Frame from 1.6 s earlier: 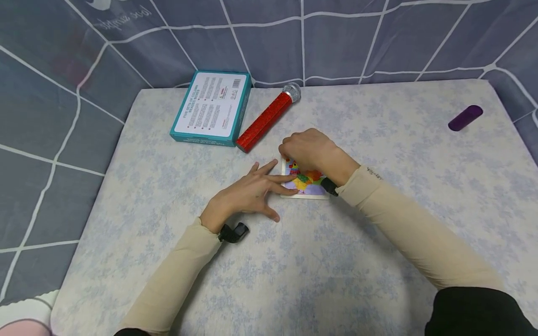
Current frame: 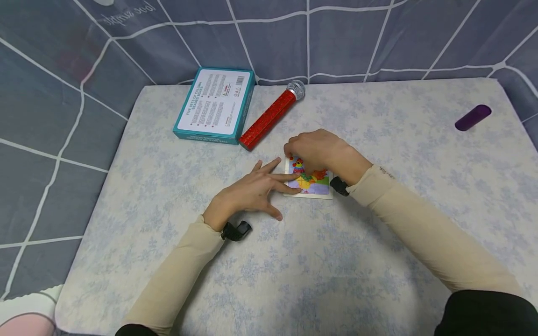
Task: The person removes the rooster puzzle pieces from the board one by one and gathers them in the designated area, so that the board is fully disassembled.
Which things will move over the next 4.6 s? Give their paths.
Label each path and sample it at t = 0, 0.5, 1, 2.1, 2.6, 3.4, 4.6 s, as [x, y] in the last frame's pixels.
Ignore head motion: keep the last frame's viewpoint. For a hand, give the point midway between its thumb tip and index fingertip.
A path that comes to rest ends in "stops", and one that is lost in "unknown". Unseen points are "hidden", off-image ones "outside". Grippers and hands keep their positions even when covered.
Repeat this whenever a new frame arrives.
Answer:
right hand: [296, 167] [298, 169] [299, 168] [296, 159] [295, 159] [293, 165] [295, 156]

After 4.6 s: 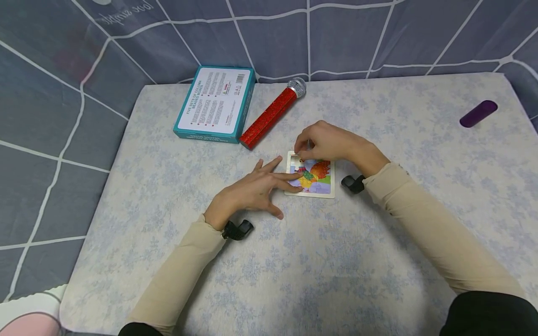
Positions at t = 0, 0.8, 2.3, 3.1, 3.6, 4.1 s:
puzzle piece with rooster head and sun: [299, 156] [297, 158] [356, 154] hidden hidden hidden
right hand: [296, 155] [296, 157] [356, 154] [302, 162] [302, 164] [303, 155]

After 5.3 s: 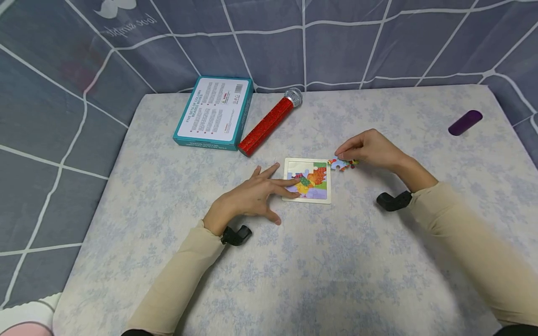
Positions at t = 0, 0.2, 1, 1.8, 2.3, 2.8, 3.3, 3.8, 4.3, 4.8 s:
light blue sky puzzle piece: [339, 164] [360, 163] [370, 161] hidden hidden hidden hidden hidden [371, 161] [371, 161]
green and orange tail puzzle piece: [320, 169] [320, 169] [320, 169] [320, 169] [320, 169] [320, 169] [320, 170] [321, 169] [360, 162] [391, 162]
right hand: [336, 155] [358, 154] [367, 152] [346, 153] [316, 168] [318, 170] [317, 167] [318, 159] [355, 151] [386, 153]

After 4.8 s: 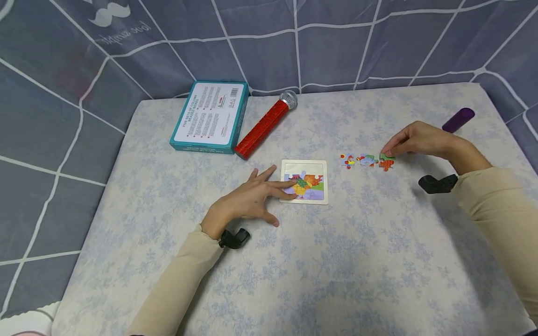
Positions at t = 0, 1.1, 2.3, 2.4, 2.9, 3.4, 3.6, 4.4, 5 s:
right hand: [381, 153] [345, 151] [295, 178] stops

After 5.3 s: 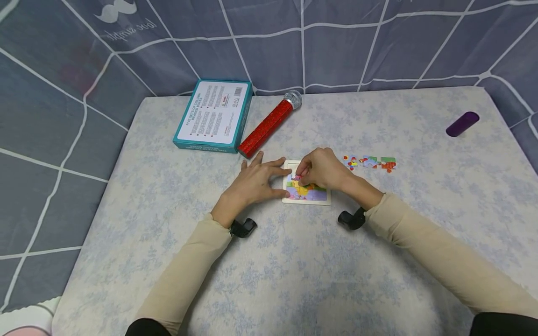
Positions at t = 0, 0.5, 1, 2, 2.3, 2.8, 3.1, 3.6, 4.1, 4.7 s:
lavender, magenta and yellow puzzle piece: [294, 179] [295, 179] [308, 180] [355, 180] [355, 180] [355, 180] [355, 179] hidden hidden hidden
right hand: [296, 180] [295, 177] [312, 175] [354, 175] [353, 175] [355, 176] [348, 166] [312, 175] [308, 180] [306, 176]

